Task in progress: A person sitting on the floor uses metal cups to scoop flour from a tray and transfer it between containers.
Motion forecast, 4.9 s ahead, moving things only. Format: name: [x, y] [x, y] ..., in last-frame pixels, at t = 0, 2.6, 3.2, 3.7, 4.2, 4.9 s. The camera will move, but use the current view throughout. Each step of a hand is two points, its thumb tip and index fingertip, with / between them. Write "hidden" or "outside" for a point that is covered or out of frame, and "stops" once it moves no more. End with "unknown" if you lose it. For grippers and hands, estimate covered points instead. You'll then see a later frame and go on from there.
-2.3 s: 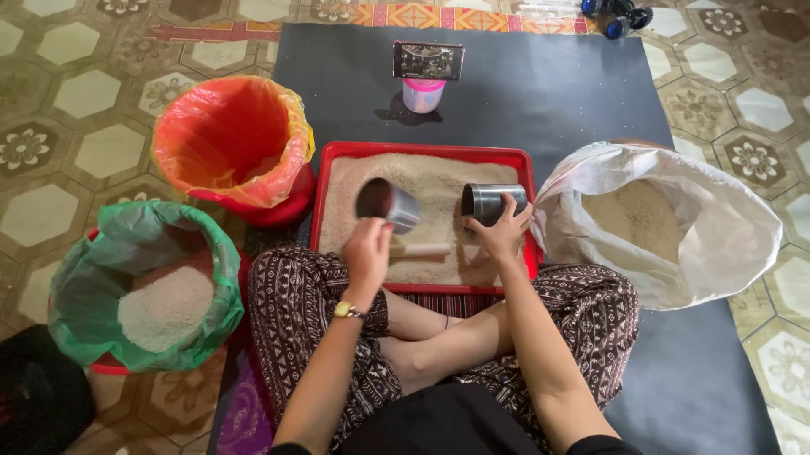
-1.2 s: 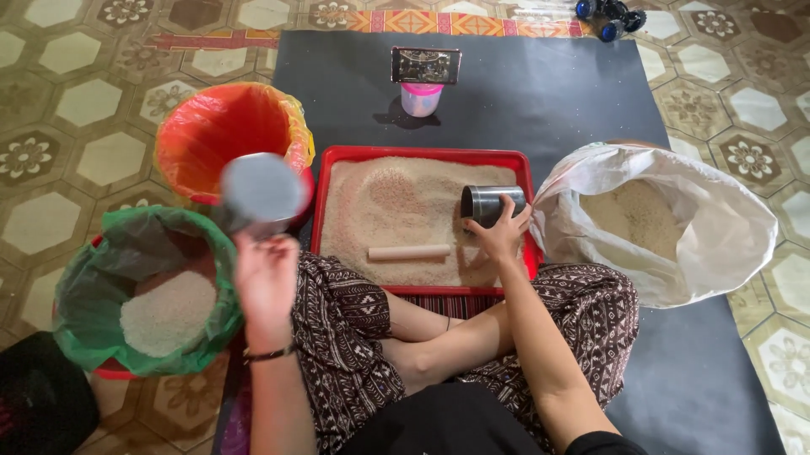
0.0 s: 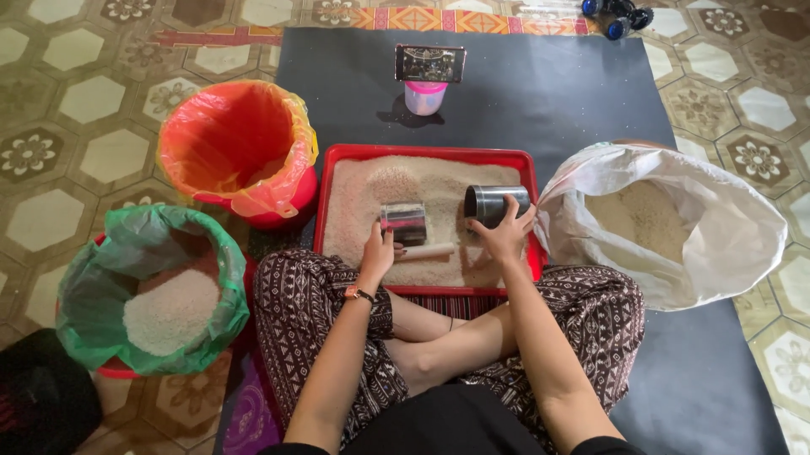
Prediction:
small steel measuring cup: [404, 222] [403, 223] [399, 212] [390, 213] stops
left hand: [397, 225]/[387, 219] [393, 229]/[389, 223] [385, 218]/[383, 213] stops
right hand: [469, 221]/[506, 195] [523, 39]/[522, 32] [469, 217]/[508, 189] [467, 219]/[515, 191] [468, 220]/[515, 193] [467, 225]/[514, 198]

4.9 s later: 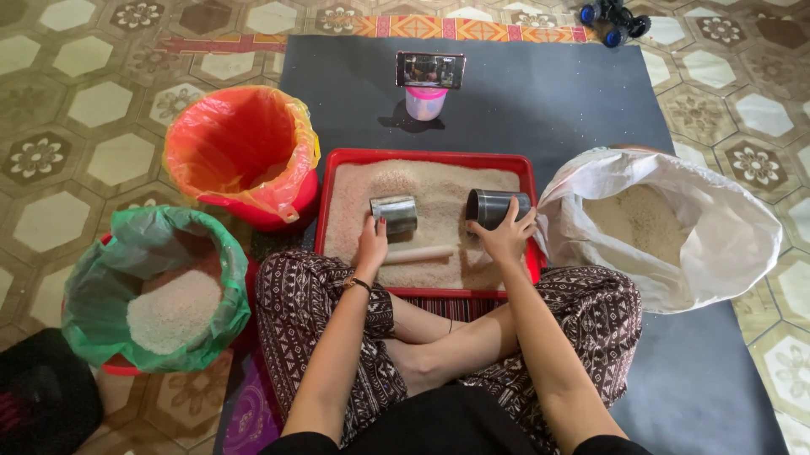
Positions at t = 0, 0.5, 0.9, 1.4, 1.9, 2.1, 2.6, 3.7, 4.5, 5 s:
small steel measuring cup: [395, 215] [393, 208] [415, 223] [421, 211] [420, 209] [422, 212] [422, 209] [421, 211] [201, 231] [219, 201]
large dark steel cup: [499, 210] [489, 200] [468, 215] [483, 187] [460, 177] [483, 175] [488, 200] stops
left hand: [384, 219]/[379, 217] [381, 216]/[382, 216] [407, 221]/[407, 217] [427, 230]/[427, 230] [427, 234]/[431, 229] [430, 239]/[428, 224] [421, 256]/[412, 243] [425, 240]/[426, 215] [196, 261]/[200, 269] [211, 244]/[227, 248]
right hand: [468, 224]/[515, 197] [470, 228]/[496, 190] [446, 233]/[480, 200] [457, 209]/[505, 179] [442, 216]/[472, 175] [461, 211]/[498, 174] [465, 224]/[498, 193] [465, 225]/[496, 195] [461, 226]/[494, 196] [458, 226]/[494, 194]

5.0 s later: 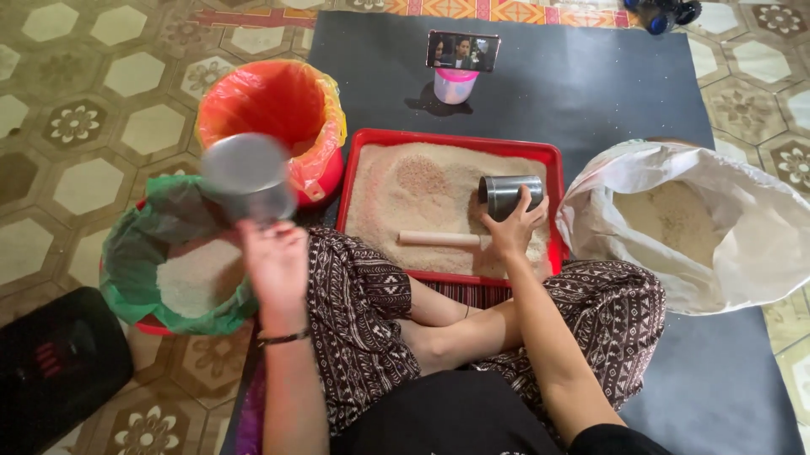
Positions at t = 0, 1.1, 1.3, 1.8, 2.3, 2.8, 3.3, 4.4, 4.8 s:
small steel measuring cup: [249, 178] [431, 198] [432, 199] [443, 201] [443, 203] [442, 204] [442, 204] [435, 204] [335, 193]
large dark steel cup: [511, 196] [502, 196] [489, 196] [492, 171] [511, 174] [506, 198] stops
white leveling stick: [439, 239] [439, 239] [439, 239] [439, 239] [439, 239] [450, 240] [430, 183] [437, 234] [437, 234]
left hand: [239, 220]/[255, 225] [423, 199]/[414, 196] [422, 201]/[413, 198] [445, 222]/[447, 217] [443, 226]/[437, 214] [442, 247]/[440, 235] [424, 201]/[418, 188] [439, 224]/[435, 220] [332, 226]/[334, 229]
right hand: [482, 217]/[522, 186] [474, 218]/[516, 189] [470, 211]/[512, 187] [466, 207]/[509, 174] [486, 198]/[533, 175] [477, 219]/[516, 190] stops

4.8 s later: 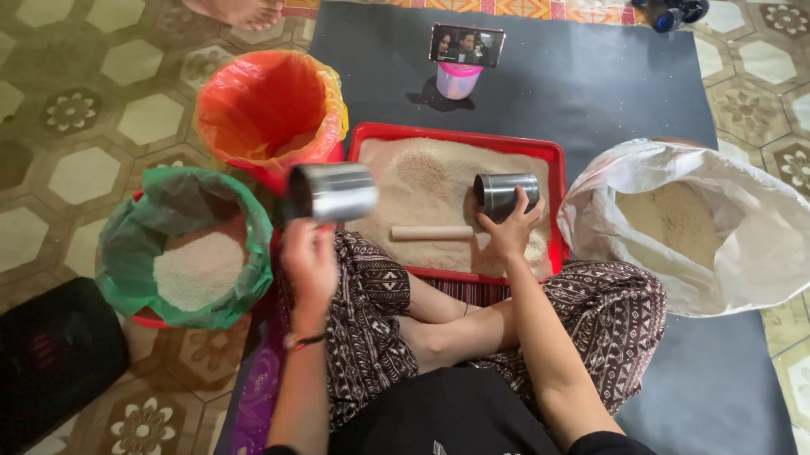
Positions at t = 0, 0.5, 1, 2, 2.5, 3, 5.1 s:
small steel measuring cup: [330, 192] [163, 233] [413, 183] [437, 195] stops
left hand: [327, 226]/[330, 229] [156, 268]/[174, 267] [415, 198]/[410, 200] [503, 290]/[533, 254] [446, 289]/[476, 227] [415, 236]/[444, 210] [465, 267]/[463, 266]
right hand: [477, 216]/[519, 186] [478, 216]/[519, 188] [478, 218]/[519, 188] [508, 272]/[480, 255] [469, 279]/[480, 227] [453, 347]/[477, 287] unknown

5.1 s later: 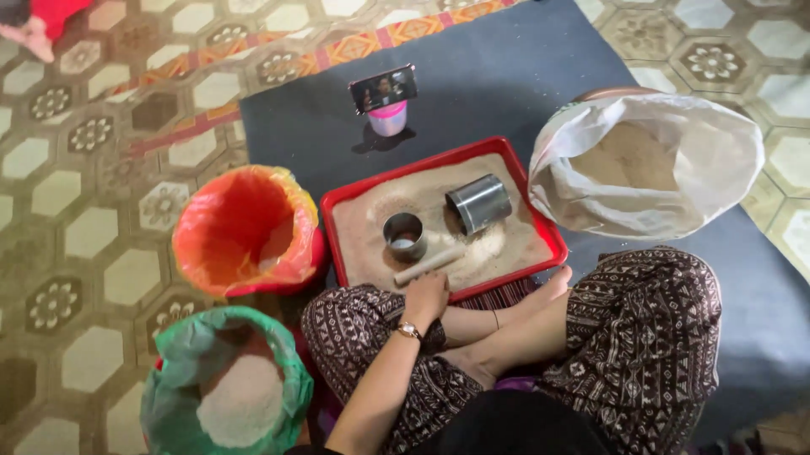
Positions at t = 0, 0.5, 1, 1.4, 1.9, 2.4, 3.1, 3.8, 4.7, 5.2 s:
small steel measuring cup: [404, 236] [404, 236] [404, 236] [404, 236] [404, 236] [404, 236] [391, 237] [377, 221] [386, 231] [420, 217]
large dark steel cup: [478, 205] [478, 205] [478, 205] [478, 205] [478, 205] [478, 205] [478, 205] [464, 193] [463, 174] [473, 173]
left hand: [446, 288]/[444, 287] [446, 285]/[439, 281] [443, 289]/[442, 284] [441, 288]/[444, 293] [435, 291]/[438, 288] [433, 280]/[435, 271] [398, 253]/[395, 239] [380, 233]/[374, 233] [390, 234]/[386, 237] [415, 228]/[411, 222]

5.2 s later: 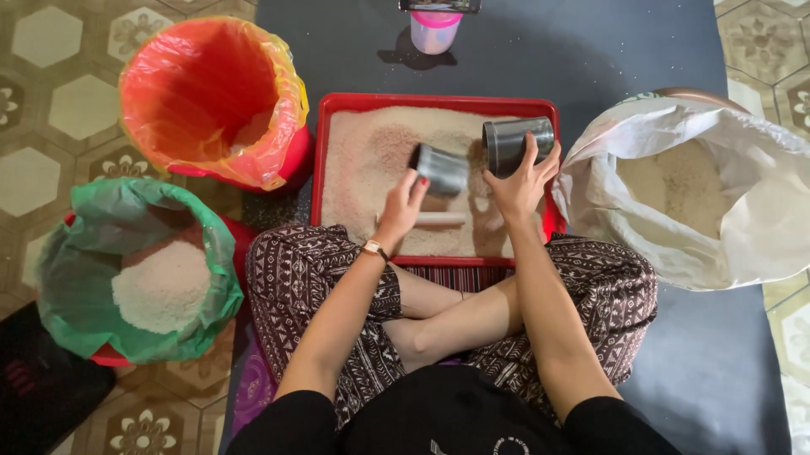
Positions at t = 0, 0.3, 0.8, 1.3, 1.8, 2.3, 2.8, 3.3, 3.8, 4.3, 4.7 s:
small steel measuring cup: [439, 171] [414, 176] [400, 167] [423, 172] [427, 180] [424, 170] [424, 170] [416, 179] [147, 239] [114, 247] [269, 156]
large dark steel cup: [519, 145] [491, 157] [492, 152] [466, 146] [504, 169] stops
white leveling stick: [430, 220] [430, 220] [430, 220] [430, 220] [430, 220] [439, 190] [430, 195] [416, 227] stops
left hand: [429, 181]/[427, 171] [407, 172]/[397, 168] [414, 182]/[412, 180] [436, 198]/[439, 194] [429, 212]/[420, 202] [433, 194]/[435, 181] [425, 199]/[428, 186] [422, 202]/[417, 199] [160, 279]/[149, 267] [125, 279]/[145, 267] [277, 217]/[282, 208]
right hand: [488, 176]/[529, 134] [467, 187]/[500, 144] [469, 173]/[523, 141] [444, 190]/[479, 142] [479, 189]/[521, 153] [475, 186]/[519, 152] stops

